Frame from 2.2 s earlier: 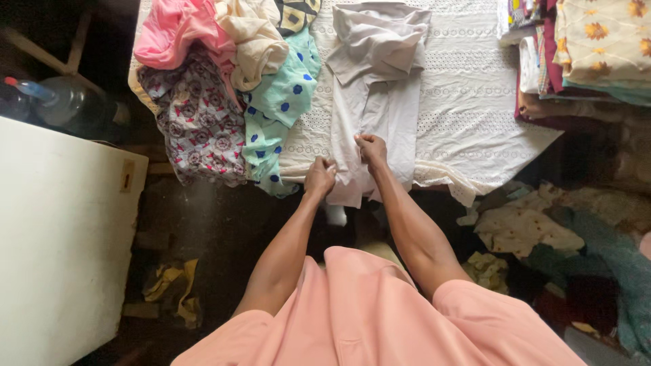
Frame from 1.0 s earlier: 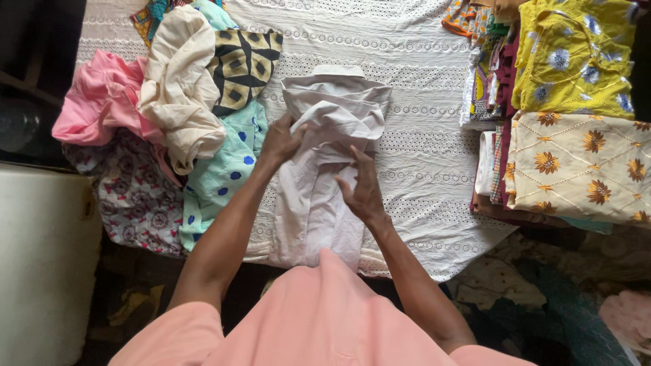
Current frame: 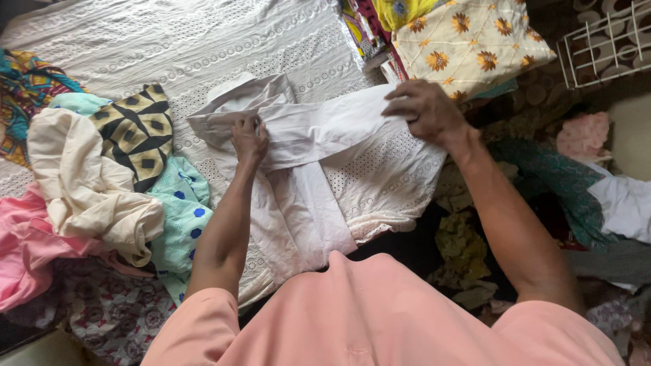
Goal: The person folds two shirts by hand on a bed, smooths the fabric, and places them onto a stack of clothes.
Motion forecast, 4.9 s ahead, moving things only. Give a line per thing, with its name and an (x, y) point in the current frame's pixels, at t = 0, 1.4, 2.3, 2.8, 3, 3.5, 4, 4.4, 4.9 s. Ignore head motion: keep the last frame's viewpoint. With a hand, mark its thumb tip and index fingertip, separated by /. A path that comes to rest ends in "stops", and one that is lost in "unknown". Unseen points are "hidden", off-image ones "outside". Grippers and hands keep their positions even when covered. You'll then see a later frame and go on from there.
light grey collared shirt: (285, 163) (281, 170) (257, 166) (239, 167) (239, 169) (258, 160) (277, 160) (275, 169) (276, 198)
left hand: (263, 126)/(258, 118) (300, 135)/(290, 118) (232, 127)/(232, 113) (136, 156)/(144, 151) (132, 167)/(135, 161) (276, 146)/(239, 113) (275, 179)/(237, 171) (259, 235)/(241, 237) (286, 290)/(274, 279)
right hand: (398, 107)/(385, 112) (400, 98)/(408, 85) (263, 94)/(261, 78) (132, 147)/(137, 124) (191, 152)/(196, 133) (284, 159)/(284, 151) (322, 172)/(324, 162) (331, 186)/(335, 182) (347, 252)/(343, 243)

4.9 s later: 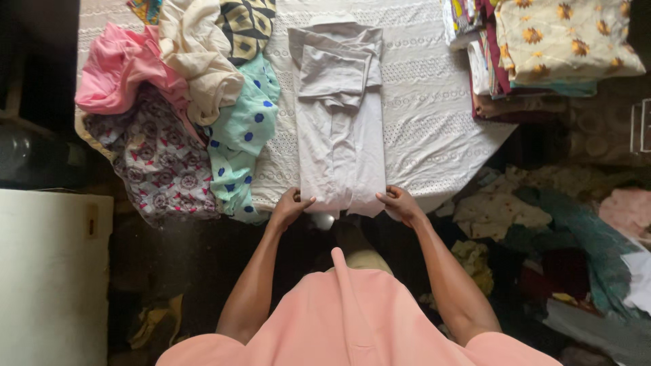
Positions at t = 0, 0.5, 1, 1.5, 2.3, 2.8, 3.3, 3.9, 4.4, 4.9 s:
light grey collared shirt: (340, 117) (349, 144) (360, 176) (347, 142) (337, 118) (339, 114) (335, 66) (324, 64) (328, 57) (336, 52)
left hand: (314, 197)/(305, 190) (330, 252)/(326, 244) (330, 262)/(324, 255) (302, 165)/(305, 166) (329, 212)/(325, 195) (312, 197)/(314, 179) (303, 84)/(302, 84) (289, 33)/(282, 40) (297, 63)/(284, 70) (324, 60)/(321, 60)
right hand: (378, 195)/(376, 192) (369, 247)/(371, 242) (400, 257)/(399, 245) (398, 175)/(392, 170) (362, 207)/(360, 192) (370, 185)/(368, 181) (377, 70)/(375, 64) (347, 21)/(348, 19) (331, 46)/(335, 31) (329, 100)/(336, 50)

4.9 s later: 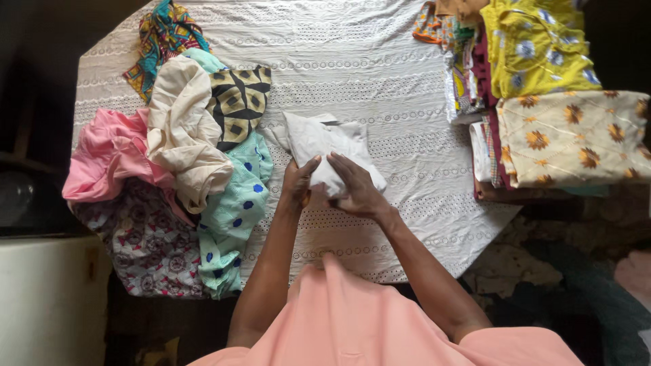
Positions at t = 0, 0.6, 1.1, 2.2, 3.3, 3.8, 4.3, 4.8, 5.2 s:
light grey collared shirt: (331, 153) (364, 228) (417, 248) (531, 174) (511, 40) (515, 51) (495, 31) stops
left hand: (319, 158)/(316, 151) (319, 189)/(337, 188) (358, 227)/(383, 235) (477, 178)/(496, 166) (533, 14)/(519, 6) (556, 17)/outside (553, 23)/outside (454, 173)/(438, 165) (377, 271)/(370, 267)
right hand: (323, 206)/(329, 157) (370, 238)/(372, 226) (456, 290)/(458, 273) outside/(638, 164) (590, 31)/(581, 19) (568, 17)/outside (568, 29)/(566, 5) (494, 167)/(474, 128) (388, 244)/(374, 223)

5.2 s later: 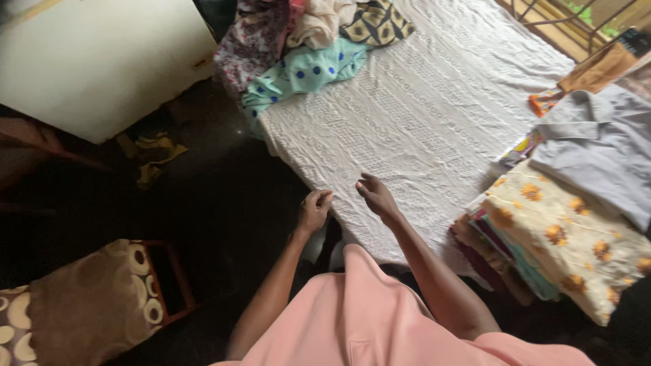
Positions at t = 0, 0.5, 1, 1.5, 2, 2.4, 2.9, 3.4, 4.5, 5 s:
cream long-sleeved shirt: (320, 20) (320, 20) (320, 20) (320, 20) (329, 8) (349, 11) (310, 25) (281, 81) (222, 178) (198, 205)
pink garment: (296, 8) (296, 8) (296, 8) (296, 8) outside outside outside (297, 2) stops
left hand: (330, 197)/(329, 193) (285, 165)/(288, 162) (278, 127)/(280, 125) (283, 59)/(282, 50) (278, 16)/outside (260, 0)/outside (278, 21)/(280, 5) (271, 62)/(281, 71) (209, 185)/(225, 163) (189, 174)/(194, 172)
right hand: (357, 184)/(363, 172) (321, 166)/(322, 167) (308, 113)/(307, 115) (280, 62)/(289, 54) (303, 33)/(311, 16) (352, 19)/(358, 6) (302, 22)/(326, 22) (290, 96)/(298, 86) (211, 165)/(224, 159) (216, 201)/(223, 195)

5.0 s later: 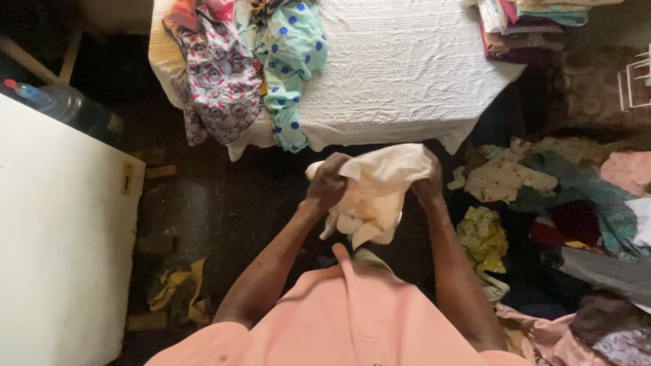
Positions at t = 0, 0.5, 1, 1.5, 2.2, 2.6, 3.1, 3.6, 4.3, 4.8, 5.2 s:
cream long-sleeved shirt: (371, 188) (396, 149) (434, 158) (413, 165) (413, 159) (387, 144) (361, 126) (344, 125) (393, 155) (386, 179) (384, 161)
left hand: (349, 170)/(355, 161) (355, 148)/(346, 138) (439, 137)/(430, 114) (411, 145)/(409, 126) (420, 143)/(413, 108) (390, 118)/(389, 116) (350, 117)/(353, 115) (350, 109)/(348, 104) (382, 122)/(385, 101) (391, 132)/(390, 127) (397, 154)/(392, 131)
right hand: (402, 155)/(396, 150) (476, 105)/(460, 101) (426, 136)/(421, 128) (440, 143)/(437, 139) (407, 132)/(404, 115) (397, 151)/(402, 133) (394, 143)/(399, 103) (358, 137)/(365, 111) (386, 116)/(390, 115) (399, 152)/(401, 145) (419, 119)/(419, 111)

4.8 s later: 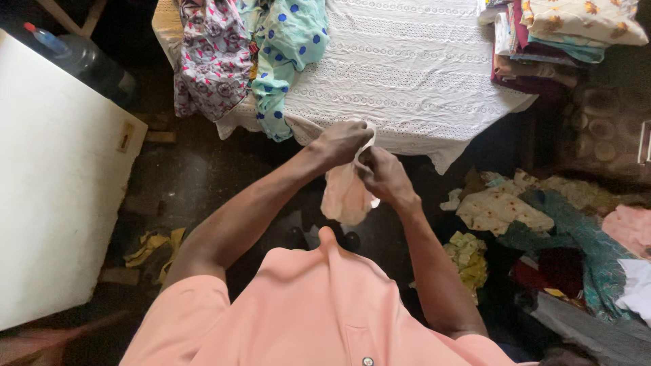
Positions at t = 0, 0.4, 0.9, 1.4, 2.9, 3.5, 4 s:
cream long-sleeved shirt: (349, 188) (346, 171) (342, 173) (348, 168) (351, 48) (350, 48) (344, 51)
left hand: (360, 143)/(361, 138) (353, 167)/(355, 142) (371, 153)/(369, 140) (292, 119)/(291, 116) outside (294, 25)/(280, 7) (277, 48)/(270, 35)
right hand: (361, 165)/(365, 158) (383, 136)/(385, 127) (367, 150)/(368, 143) (416, 155)/(415, 149) outside/(433, 1) (335, 5)/outside (300, 21)/(299, 3)

